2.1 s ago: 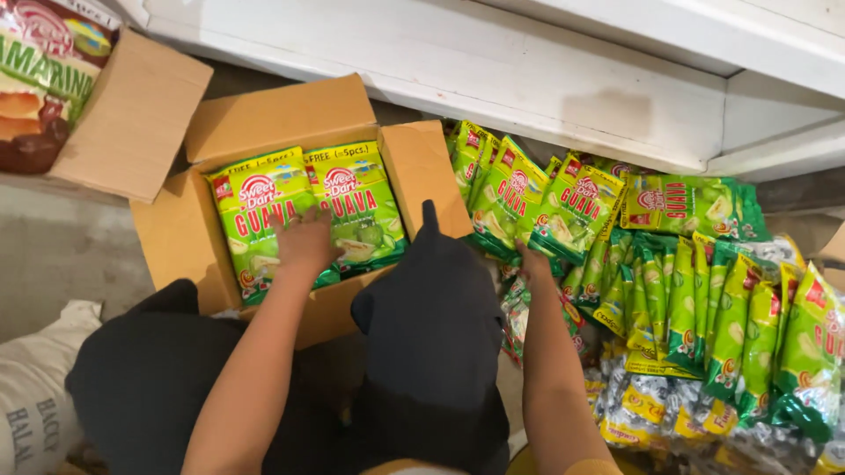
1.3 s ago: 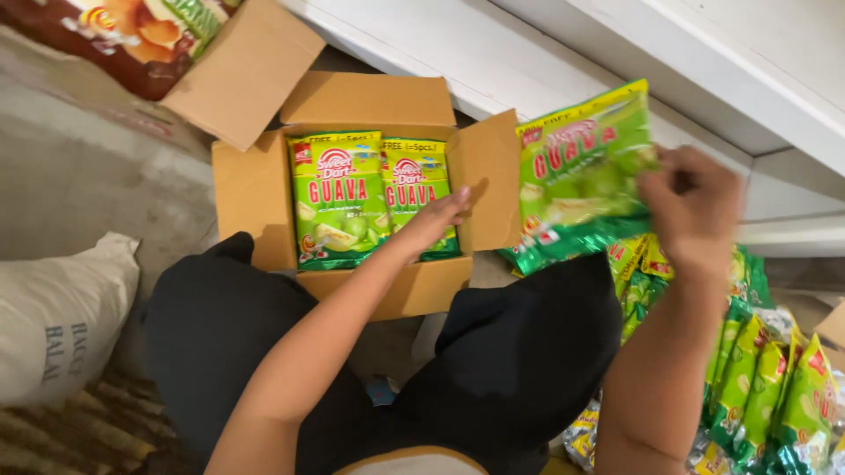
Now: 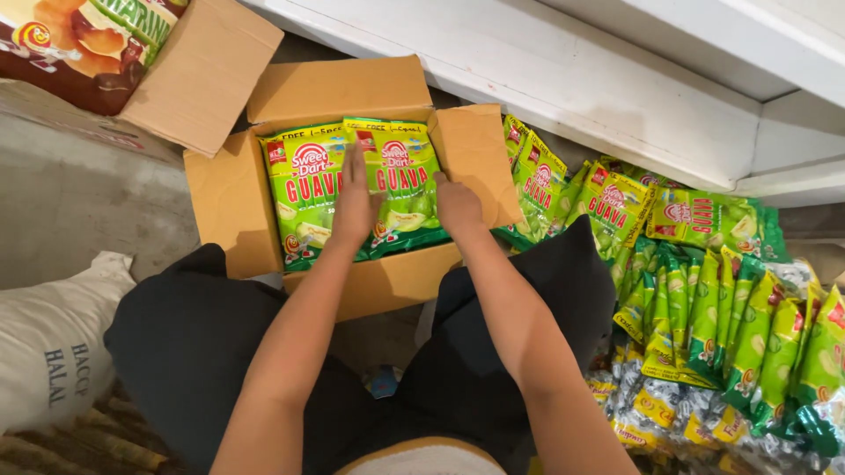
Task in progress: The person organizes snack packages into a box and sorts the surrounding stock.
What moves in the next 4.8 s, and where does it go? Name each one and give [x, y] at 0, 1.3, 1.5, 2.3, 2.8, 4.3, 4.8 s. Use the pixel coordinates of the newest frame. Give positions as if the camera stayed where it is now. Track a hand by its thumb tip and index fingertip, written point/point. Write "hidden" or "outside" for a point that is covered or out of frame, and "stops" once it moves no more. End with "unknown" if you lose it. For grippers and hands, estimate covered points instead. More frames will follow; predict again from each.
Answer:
green guava candy bag: [537, 185] [537, 185] [537, 185] [537, 185] [537, 180] [324, 174] [318, 180]
left hand: [386, 197]/[352, 143] [382, 254]/[371, 177] [383, 256]/[373, 179] [394, 248]/[374, 173] [393, 248]/[374, 173] [305, 182]/[258, 140] [315, 257]/[302, 171]
right hand: [446, 196]/[440, 177] [403, 233]/[400, 174] [413, 232]/[403, 183] [539, 240]/[537, 233] [507, 233]/[521, 222] [373, 183]/[369, 142] [365, 253]/[343, 177]

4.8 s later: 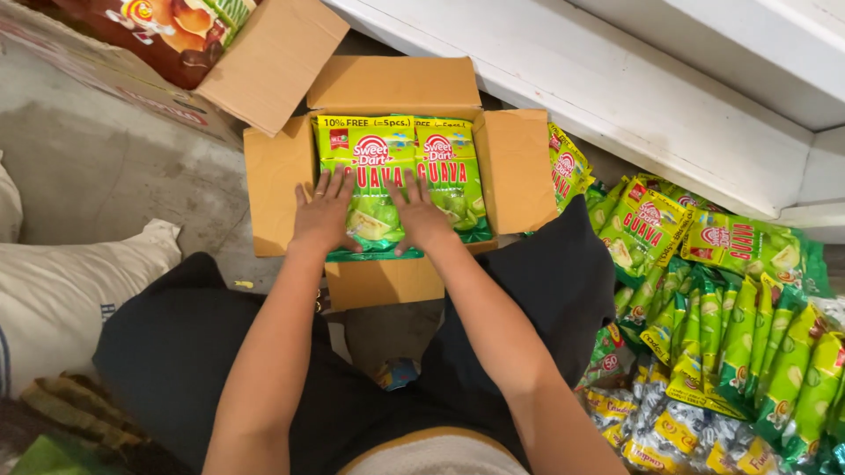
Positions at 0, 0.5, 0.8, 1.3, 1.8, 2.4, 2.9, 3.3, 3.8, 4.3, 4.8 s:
green guava candy bag: [367, 182] [366, 181] [367, 179] [350, 182] stops
green guava candy bag: [568, 168] [568, 168] [568, 168] [568, 168] [568, 168] [568, 168] [572, 180] [560, 192] [643, 243] [514, 168] [438, 191]
left hand: [354, 255]/[351, 171] [345, 255]/[344, 172] [344, 217]/[348, 167] [376, 243]/[361, 170] [394, 240]/[395, 177] [392, 243]/[396, 179] [398, 237]/[401, 177] [399, 243]/[401, 183] [431, 210]/[428, 168] [432, 153]/[463, 168] [429, 197]/[421, 170]
right hand: [402, 255]/[387, 180] [403, 243]/[377, 174] [404, 244]/[377, 175] [411, 252]/[394, 188] [554, 243]/[554, 234] [524, 241]/[530, 252] [516, 240]/[531, 248] [514, 246]/[517, 255] [691, 231]/[689, 243] [609, 164]/[620, 169] [492, 230]/[497, 220]

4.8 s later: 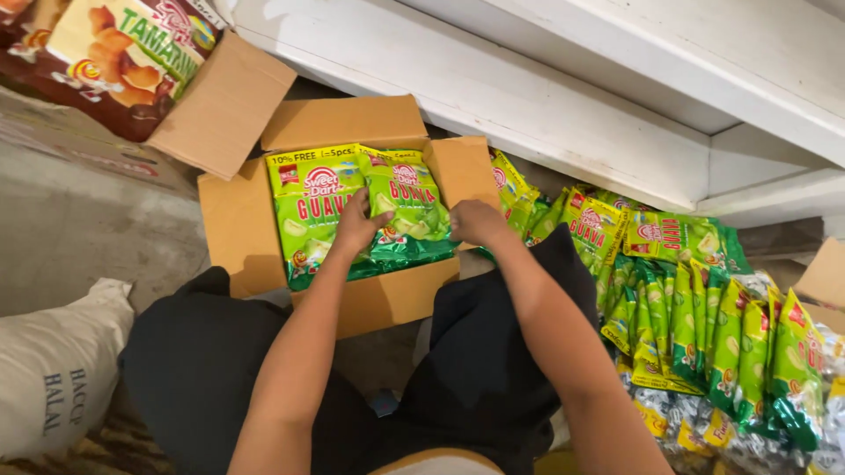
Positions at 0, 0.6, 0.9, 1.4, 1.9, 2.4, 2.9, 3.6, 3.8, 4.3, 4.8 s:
green guava candy bag: [590, 231] [590, 231] [590, 231] [590, 231] [590, 231] [590, 231] [590, 231] [573, 236] [574, 235] [624, 188] [324, 184]
left hand: [394, 215]/[383, 192] [392, 218]/[368, 183] [394, 252]/[369, 182] [395, 265]/[372, 189] [396, 243]/[364, 166] [395, 259]/[390, 182] [397, 267]/[400, 190] [400, 266]/[401, 190] [398, 268]/[401, 193] [432, 238]/[420, 195] [299, 155]/[330, 149]
right hand: [454, 238]/[459, 229] [457, 217]/[457, 213] [442, 230]/[441, 202] [421, 258]/[405, 186] [418, 262]/[399, 191] [414, 225]/[413, 165] [547, 270]/[542, 267] [555, 278]/[540, 285] [561, 273]/[551, 276] [635, 214]/[631, 211] [407, 237]/[396, 235]

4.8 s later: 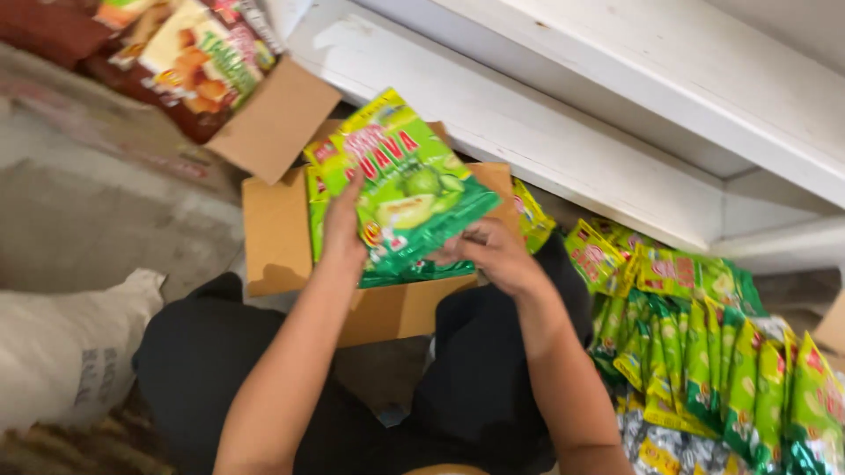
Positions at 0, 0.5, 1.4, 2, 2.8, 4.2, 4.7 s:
green guava candy bag: [399, 182] [349, 202] [345, 206] [343, 210] [358, 232] [337, 220] [337, 220]
green guava candy bag: [594, 257] [594, 257] [594, 257] [594, 257] [594, 257] [594, 257] [561, 261]
left hand: [359, 166]/[383, 163] [340, 195]/[333, 182] [343, 232]/[332, 193] [342, 280]/[321, 207] [312, 185]/[303, 190] [357, 211]/[335, 184] [356, 214]/[334, 187]
right hand: [450, 243]/[439, 241] [382, 212]/[380, 203] [365, 271]/[365, 203] [366, 279]/[363, 209] [381, 171]/[390, 176] [555, 299]/[547, 295] [540, 306]/[539, 315]

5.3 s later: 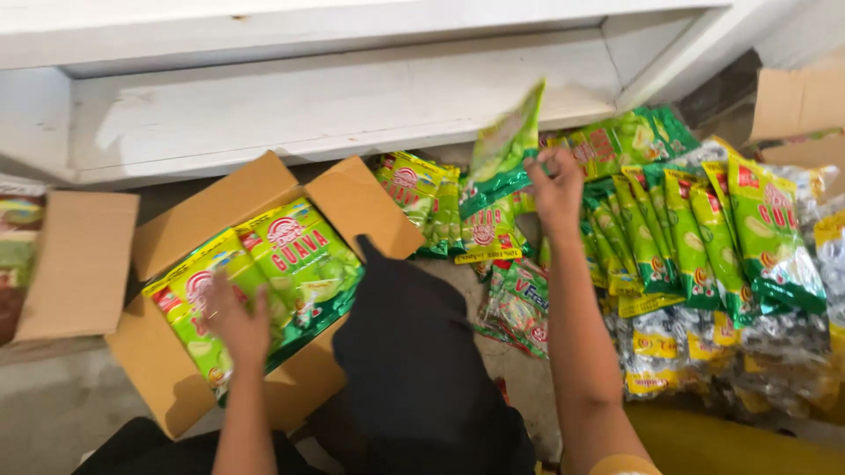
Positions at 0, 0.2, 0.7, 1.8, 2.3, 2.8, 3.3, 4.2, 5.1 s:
open cardboard box: [257, 290] [257, 290] [257, 290] [279, 308] [265, 328] [269, 293] [258, 283] [304, 298] [262, 324]
green guava candy bag: [504, 148] [419, 112] [296, 246] [298, 284] stops
green guava candy bag: [409, 187] [409, 187] [409, 187] [409, 187] [409, 187] [409, 187] [409, 187] [435, 219] [509, 170]
left hand: [263, 287]/[222, 271] [302, 259]/[306, 234] [290, 258]/[272, 248] [169, 385]/[152, 413] [199, 359]/[193, 356] [203, 351]/[167, 363] [169, 341]/[146, 336] [239, 212]/[204, 203] [221, 291]/[173, 251]
right hand: [528, 161]/[538, 162] [493, 133]/[510, 131] [373, 242]/[356, 208] [393, 211]/[412, 212] [371, 252]/[376, 241] [406, 303]/[399, 299] [367, 268]/[379, 283] [459, 261]/[452, 264] [524, 212]/[527, 212]

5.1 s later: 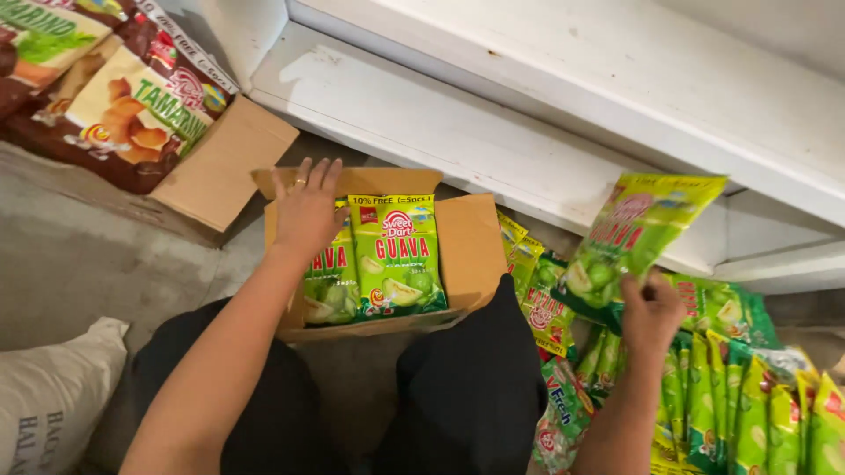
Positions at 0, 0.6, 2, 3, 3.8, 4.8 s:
open cardboard box: [376, 253] [360, 253] [351, 247] stops
green guava candy bag: [634, 237] [382, 237] [316, 247] [285, 253] stops
green guava candy bag: [549, 310] [549, 310] [549, 310] [549, 310] [575, 309] [366, 178]
left hand: [344, 211]/[335, 159] [284, 240]/[291, 239] [333, 310]/[329, 229] [353, 276]/[356, 230] [353, 276]/[362, 241] [343, 218]/[335, 208]
right hand: [627, 279]/[629, 281] [431, 232]/[420, 222] [362, 277]/[356, 231] [569, 385]/[565, 378] [544, 329]/[544, 333] [431, 178]/[443, 157]

